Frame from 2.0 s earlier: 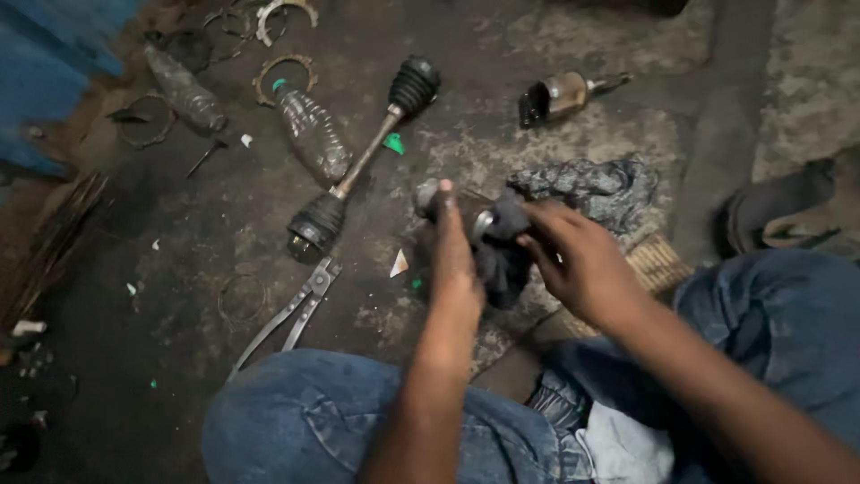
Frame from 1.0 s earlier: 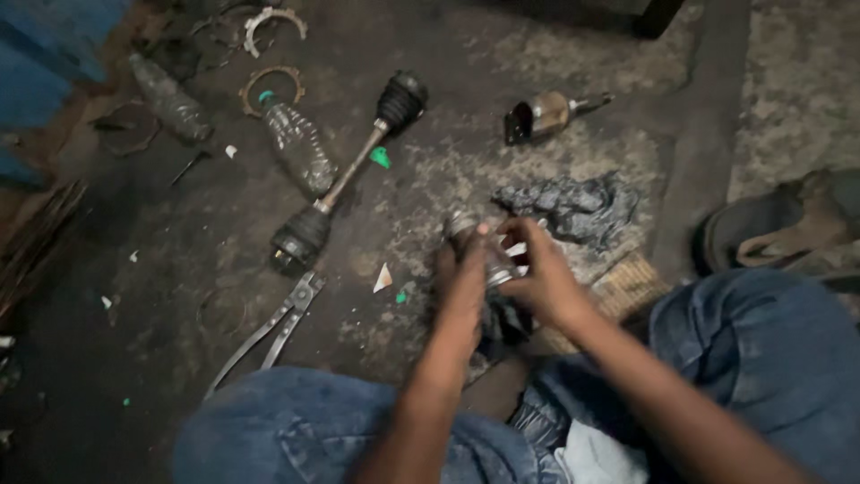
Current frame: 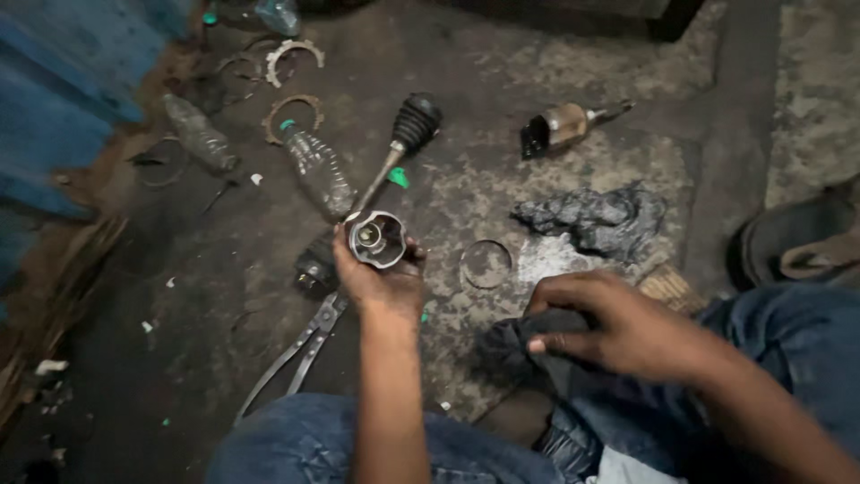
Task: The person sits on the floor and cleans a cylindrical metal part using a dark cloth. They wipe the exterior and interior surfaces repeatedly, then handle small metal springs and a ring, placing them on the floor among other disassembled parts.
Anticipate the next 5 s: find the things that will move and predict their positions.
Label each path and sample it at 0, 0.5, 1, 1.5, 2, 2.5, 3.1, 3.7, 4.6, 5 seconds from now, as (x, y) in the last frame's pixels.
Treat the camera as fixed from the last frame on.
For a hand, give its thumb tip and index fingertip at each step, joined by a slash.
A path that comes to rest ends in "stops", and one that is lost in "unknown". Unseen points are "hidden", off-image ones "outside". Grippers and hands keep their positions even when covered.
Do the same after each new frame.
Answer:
short cylindrical steel joint housing: (376, 238) (396, 239) (401, 241) (406, 238) (411, 239) (406, 230) (398, 240) (419, 243) (476, 242) (486, 247)
dark wiping cloth: (531, 347) (508, 381) (511, 325) (596, 369) (468, 421) (506, 366) (506, 366) (496, 328) (520, 254) (535, 271)
left hand: (335, 230)/(376, 221) (363, 228)/(406, 224) (368, 229)/(411, 225) (371, 223)/(400, 217) (375, 222)/(402, 218) (378, 212)/(401, 208) (369, 220)/(393, 218) (383, 218)/(407, 217) (478, 227)/(467, 226) (502, 236)/(480, 233)
right hand: (534, 350)/(535, 328) (512, 329)/(516, 326) (541, 272)/(572, 264) (731, 278)/(677, 310) (487, 398)/(489, 378) (530, 359)/(529, 340) (540, 357)/(527, 336) (551, 325)/(553, 301) (521, 326)/(510, 315) (517, 316)/(517, 317)

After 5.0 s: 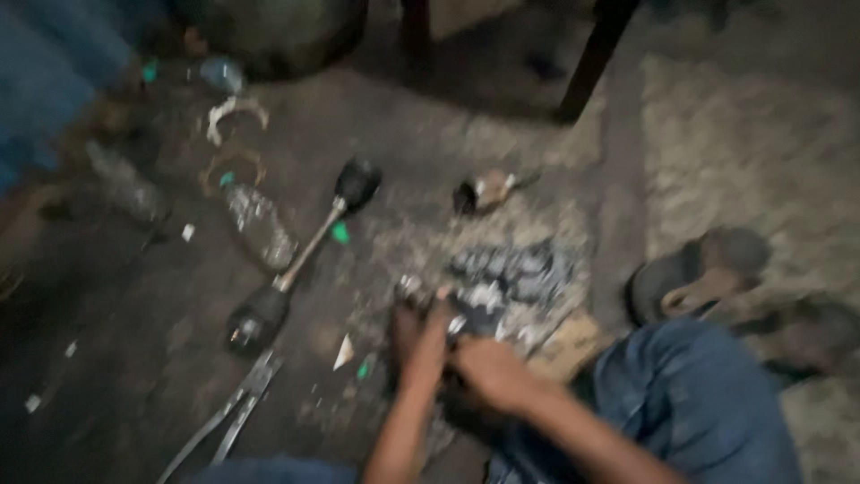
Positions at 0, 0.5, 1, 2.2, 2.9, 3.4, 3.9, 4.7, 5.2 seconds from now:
short cylindrical steel joint housing: (433, 308) (451, 295) (432, 314) (400, 319) (344, 305) (344, 305) (378, 303) (420, 310) (428, 304)
dark wiping cloth: (477, 329) (497, 312) (512, 329) (473, 318) (437, 401) (428, 395) (422, 385) (439, 379) (448, 386)
left hand: (447, 297)/(427, 295) (447, 289)/(435, 279) (423, 301)/(434, 280) (378, 355)/(399, 295) (303, 288)/(329, 280) (306, 286)/(354, 280) (345, 288)/(367, 279) (410, 294)/(423, 291) (431, 291)/(434, 295)
right hand: (462, 374)/(463, 374) (476, 368)/(466, 356) (471, 394)/(462, 400) (479, 367)/(491, 379) (496, 400)/(472, 361) (451, 433)/(432, 420) (429, 360)/(429, 351) (455, 402)/(440, 392) (473, 392)/(457, 378)

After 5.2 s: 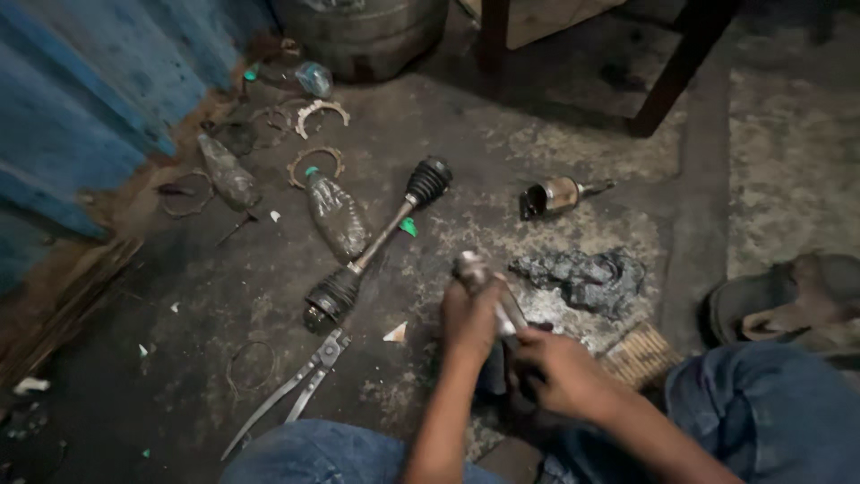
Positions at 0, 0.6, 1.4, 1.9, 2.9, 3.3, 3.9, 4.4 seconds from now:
short cylindrical steel joint housing: (492, 293) (496, 294) (459, 297) (452, 300) (496, 298) (495, 296) (468, 290) (434, 292)
dark wiping cloth: (504, 376) (506, 393) (509, 370) (516, 351) (509, 387) (517, 369) (505, 358) (561, 481)
left hand: (497, 280)/(497, 286) (499, 276)/(490, 266) (429, 273)/(453, 276) (428, 275)/(453, 278) (504, 280)/(486, 279) (486, 284)/(487, 276) (454, 263)/(463, 264) (402, 265)/(432, 272)
right hand: (529, 387)/(514, 371) (520, 364)/(525, 371) (547, 380)/(542, 389) (551, 371)/(538, 371) (502, 373)/(507, 373) (507, 370)/(502, 371) (519, 371)/(499, 383) (545, 455)/(538, 466)

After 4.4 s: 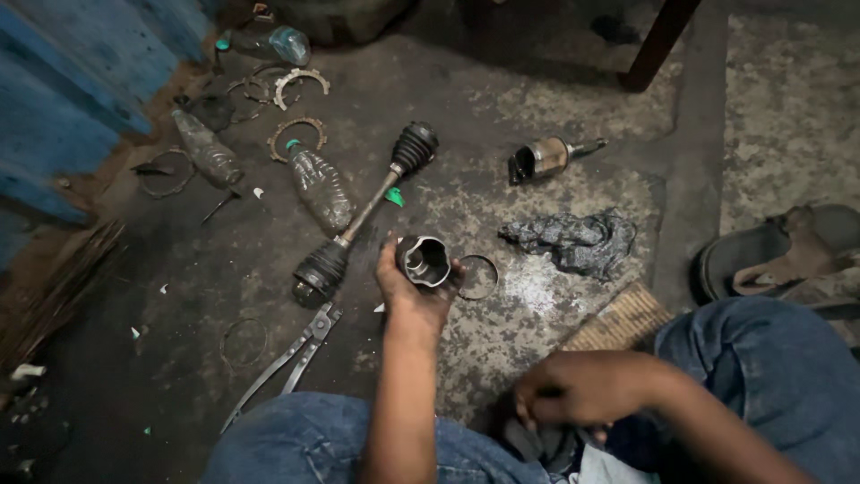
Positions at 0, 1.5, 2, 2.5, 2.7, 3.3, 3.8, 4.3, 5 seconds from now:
short cylindrical steel joint housing: (423, 261) (437, 261) (464, 285) (446, 282) (438, 277) (436, 276) (456, 273) (466, 267) (456, 266)
dark wiping cloth: (551, 437) (493, 337) (519, 326) (565, 335) (584, 433) (489, 387) (513, 346) (493, 329) (496, 309)
left hand: (390, 236)/(421, 241) (403, 234)/(451, 232) (437, 268)/(469, 261) (413, 267)/(439, 260) (409, 264)/(439, 253) (407, 262)/(445, 252) (427, 259)/(446, 253) (450, 256)/(462, 263) (438, 245)/(442, 243)
right hand: (534, 414)/(529, 424) (519, 288)/(521, 282) (506, 275)/(507, 267) (561, 285)/(562, 285) (524, 392)/(522, 388) (503, 409)/(487, 355) (531, 284)/(533, 281) (517, 356)/(522, 343) (502, 294)/(496, 305)

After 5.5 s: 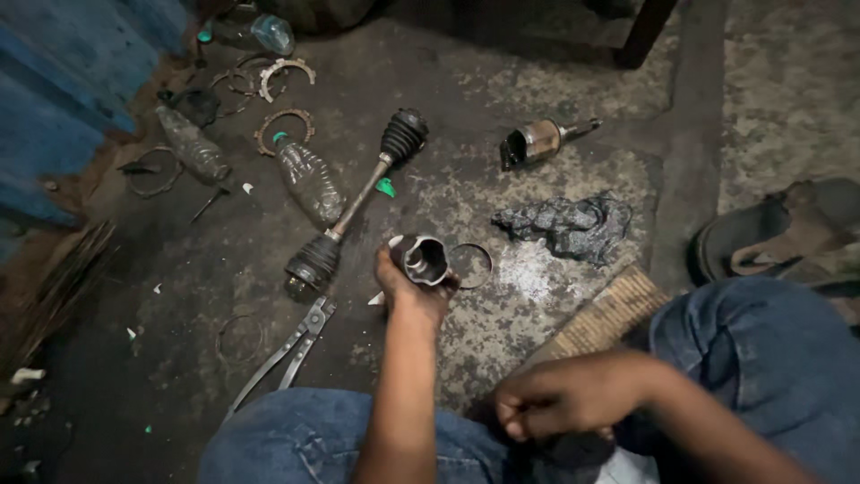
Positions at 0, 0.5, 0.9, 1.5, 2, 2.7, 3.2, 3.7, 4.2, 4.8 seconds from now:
short cylindrical steel joint housing: (421, 258) (430, 258) (450, 255) (444, 151) (428, 156) stops
dark wiping cloth: (571, 454) (526, 431) (502, 357) stops
brownish joint housing with long shaft: (537, 141) (537, 141) (537, 141) (537, 141) (537, 141) (516, 186) (505, 296) (536, 268) (532, 273) (512, 257)
left hand: (380, 248)/(422, 242) (401, 233)/(427, 238) (458, 237)/(443, 246) (458, 170)/(425, 161) (530, 142)/(499, 133) (522, 169)/(511, 189) (472, 258)/(499, 273) (474, 307)/(468, 247) (548, 312)/(519, 231) (510, 285)/(505, 234)
right hand: (528, 434)/(533, 438) (491, 406)/(483, 392) (551, 254)/(555, 249) (590, 209)/(581, 221) (611, 196)/(598, 205) (622, 193)/(612, 197) (505, 326)/(487, 244) (516, 311)/(516, 238) (507, 329)/(504, 242) (562, 247)/(558, 232)

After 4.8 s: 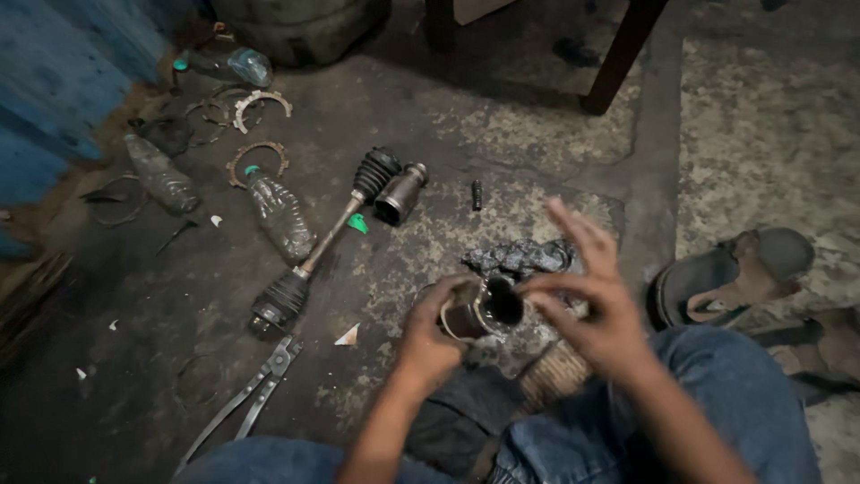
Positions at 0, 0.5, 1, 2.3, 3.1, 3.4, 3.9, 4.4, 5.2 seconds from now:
brownish joint housing with long shaft: (480, 308) (474, 309) (476, 311) (467, 302) (469, 291) (473, 296) (469, 292) (471, 295) (465, 289)
greasy metal coil spring: hidden hidden hidden (511, 288) (535, 271) (526, 287) (530, 286) (509, 320) (542, 274)
left hand: (478, 333)/(474, 281) (474, 325)/(472, 279) (470, 320)/(472, 281) (468, 315)/(463, 274) (456, 316)/(455, 264) (457, 321)/(463, 268) (468, 312)/(456, 267) (443, 313)/(455, 260) (446, 299)/(442, 260)
right hand: (528, 303)/(525, 287) (499, 317)/(500, 298) (504, 319)/(509, 308) (549, 283)/(544, 288) (567, 259)/(535, 250) (552, 273)/(521, 268) (543, 304)/(556, 291) (547, 296)/(520, 302) (575, 273)/(567, 275)

